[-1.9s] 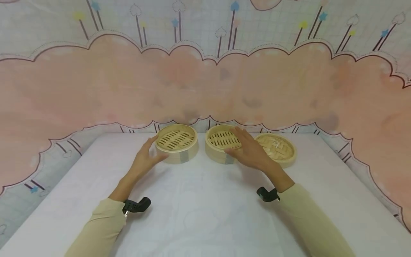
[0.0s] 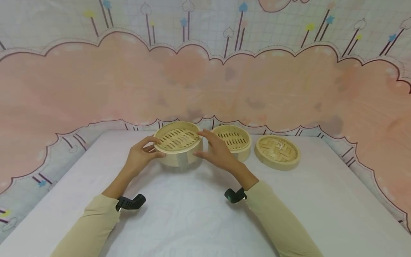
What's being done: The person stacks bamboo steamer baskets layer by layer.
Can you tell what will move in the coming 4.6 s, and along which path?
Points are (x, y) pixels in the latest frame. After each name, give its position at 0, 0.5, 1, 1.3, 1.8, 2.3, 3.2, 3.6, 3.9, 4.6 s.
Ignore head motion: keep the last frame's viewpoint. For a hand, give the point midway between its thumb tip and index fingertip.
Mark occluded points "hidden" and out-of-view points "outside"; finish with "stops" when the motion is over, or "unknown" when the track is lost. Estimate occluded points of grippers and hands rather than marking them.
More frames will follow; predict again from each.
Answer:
bamboo steamer basket: (179, 143) (181, 149) (184, 157) (186, 163) (187, 168) stops
left hand: (158, 148) (158, 154) (162, 162) (164, 168) (166, 174) (167, 175) (166, 174) stops
right hand: (191, 143) (192, 151) (197, 161) (200, 169) (202, 172) (202, 174) (199, 179) (199, 174) (212, 157) (235, 148)

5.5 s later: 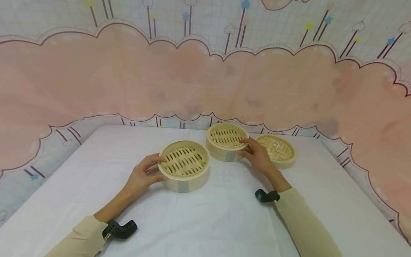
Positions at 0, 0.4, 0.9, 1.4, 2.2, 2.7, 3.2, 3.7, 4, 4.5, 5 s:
bamboo steamer basket: (227, 141) (227, 141) (230, 136) (228, 131) (216, 138) (211, 140) (205, 141) (199, 143) (197, 144) (192, 146) (187, 149)
right hand: (234, 147) (235, 148) (236, 143) (236, 140) (226, 144) (221, 147) (215, 147) (211, 150) (208, 151) (204, 153) (200, 155)

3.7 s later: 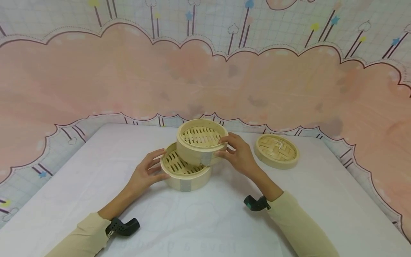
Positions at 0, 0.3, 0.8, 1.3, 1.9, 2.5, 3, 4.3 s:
bamboo steamer basket: (186, 166) (186, 167) (186, 168) (186, 170) (187, 172) stops
bamboo steamer basket: (202, 141) (200, 142) (195, 144) (190, 147) (187, 150) stops
right hand: (214, 149) (211, 150) (207, 152) (202, 154) (199, 155) (197, 156) (197, 158) (205, 151)

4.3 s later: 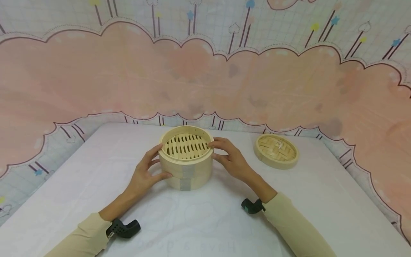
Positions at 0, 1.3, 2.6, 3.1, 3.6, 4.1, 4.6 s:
right hand: (206, 151) (204, 154) (204, 154) (219, 144) (254, 146) (270, 156) (275, 160)

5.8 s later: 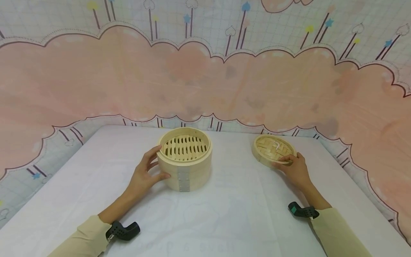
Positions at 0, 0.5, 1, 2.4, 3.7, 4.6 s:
woven bamboo steamer lid: (274, 151) (274, 151) (272, 150) (247, 125) (225, 124) (209, 128)
right hand: (272, 162) (273, 162) (273, 161) (252, 137) (230, 134) (218, 138)

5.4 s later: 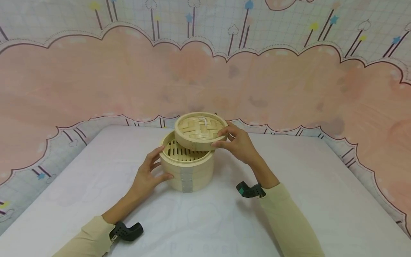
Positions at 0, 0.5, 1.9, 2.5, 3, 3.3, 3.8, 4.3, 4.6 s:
woven bamboo steamer lid: (201, 131) (198, 133) (191, 134) (189, 136) (187, 139) stops
right hand: (212, 141) (209, 143) (204, 144) (203, 147) (202, 148) stops

